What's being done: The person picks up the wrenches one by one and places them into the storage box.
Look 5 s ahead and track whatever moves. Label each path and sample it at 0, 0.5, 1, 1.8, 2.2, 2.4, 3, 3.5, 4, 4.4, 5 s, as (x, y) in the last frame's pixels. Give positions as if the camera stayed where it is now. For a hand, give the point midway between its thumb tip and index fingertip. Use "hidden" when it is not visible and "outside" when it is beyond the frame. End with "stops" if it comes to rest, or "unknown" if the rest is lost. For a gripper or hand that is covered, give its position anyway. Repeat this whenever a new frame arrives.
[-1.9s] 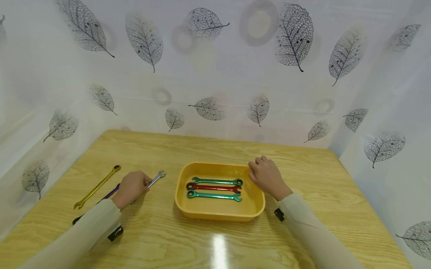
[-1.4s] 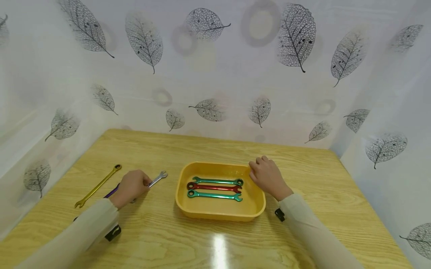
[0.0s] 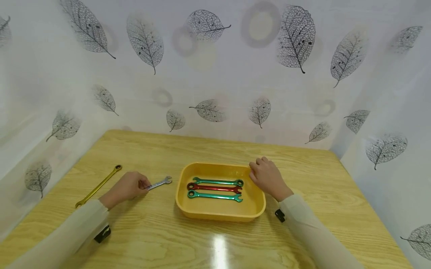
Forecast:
silver open-end wrench: (153, 187) (153, 188) (153, 188) (153, 188) (153, 186) (153, 185) (151, 181) (151, 180) (150, 174) (154, 168) (179, 171)
left hand: (148, 192) (149, 192) (148, 192) (148, 192) (148, 191) (147, 190) (147, 185) (147, 183) (145, 177) (147, 172) (172, 175)

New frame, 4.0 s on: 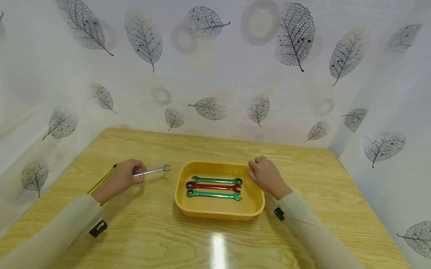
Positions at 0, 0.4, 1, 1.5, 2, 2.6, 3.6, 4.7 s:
silver open-end wrench: (148, 172) (153, 166) (177, 169) (200, 178) (213, 185) (222, 188) (225, 194) (226, 197)
left hand: (143, 175) (146, 170) (170, 173) (193, 181) (205, 188) (215, 191) (219, 196) (222, 199)

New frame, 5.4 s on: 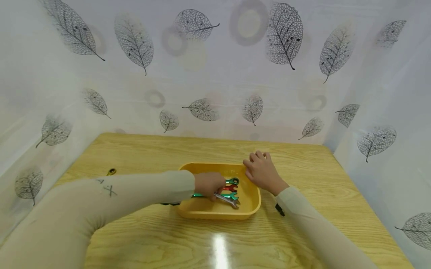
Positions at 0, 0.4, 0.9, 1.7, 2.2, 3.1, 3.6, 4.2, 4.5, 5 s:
left hand: (216, 199) (214, 201) (215, 204) (216, 205) (216, 201) (209, 175) (199, 165) (170, 151) (152, 154) (122, 163)

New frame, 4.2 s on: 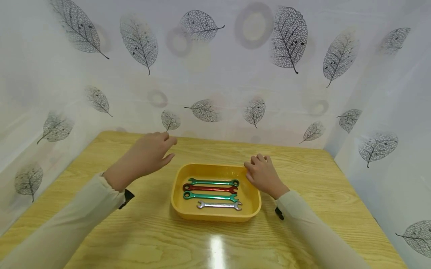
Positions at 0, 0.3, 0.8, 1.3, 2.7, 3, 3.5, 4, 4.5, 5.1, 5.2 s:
left hand: (172, 151) (154, 153) (124, 162) (109, 183) (100, 200) (98, 200) (96, 201) (93, 208) (91, 211) stops

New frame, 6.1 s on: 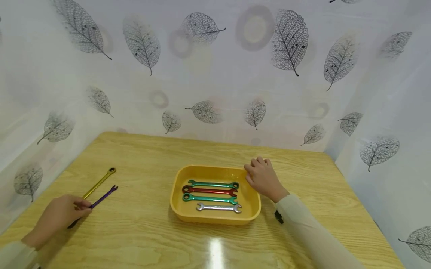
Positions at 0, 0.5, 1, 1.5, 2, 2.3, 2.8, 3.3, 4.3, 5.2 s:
purple combination wrench: (93, 205) (94, 202) (94, 200) (95, 204) (102, 197) (108, 192) (123, 183) (139, 174) (168, 168) (200, 174)
left hand: (90, 211) (91, 207) (92, 204) (93, 208) (99, 202) (106, 197) (121, 188) (136, 178) (164, 173) (197, 178)

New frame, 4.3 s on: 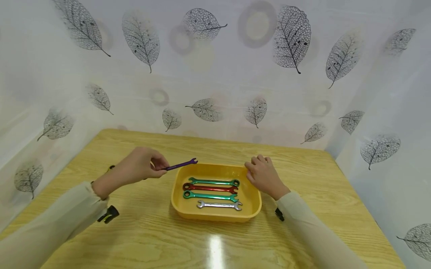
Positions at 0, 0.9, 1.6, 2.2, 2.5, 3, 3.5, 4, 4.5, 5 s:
purple combination wrench: (169, 168) (202, 174) (217, 181) (223, 191) (224, 196) (226, 199) (227, 201) (227, 203) (226, 204) (225, 206)
left hand: (166, 173) (198, 177) (214, 185) (220, 194) (222, 198) (224, 201) (227, 205) (225, 204) stops

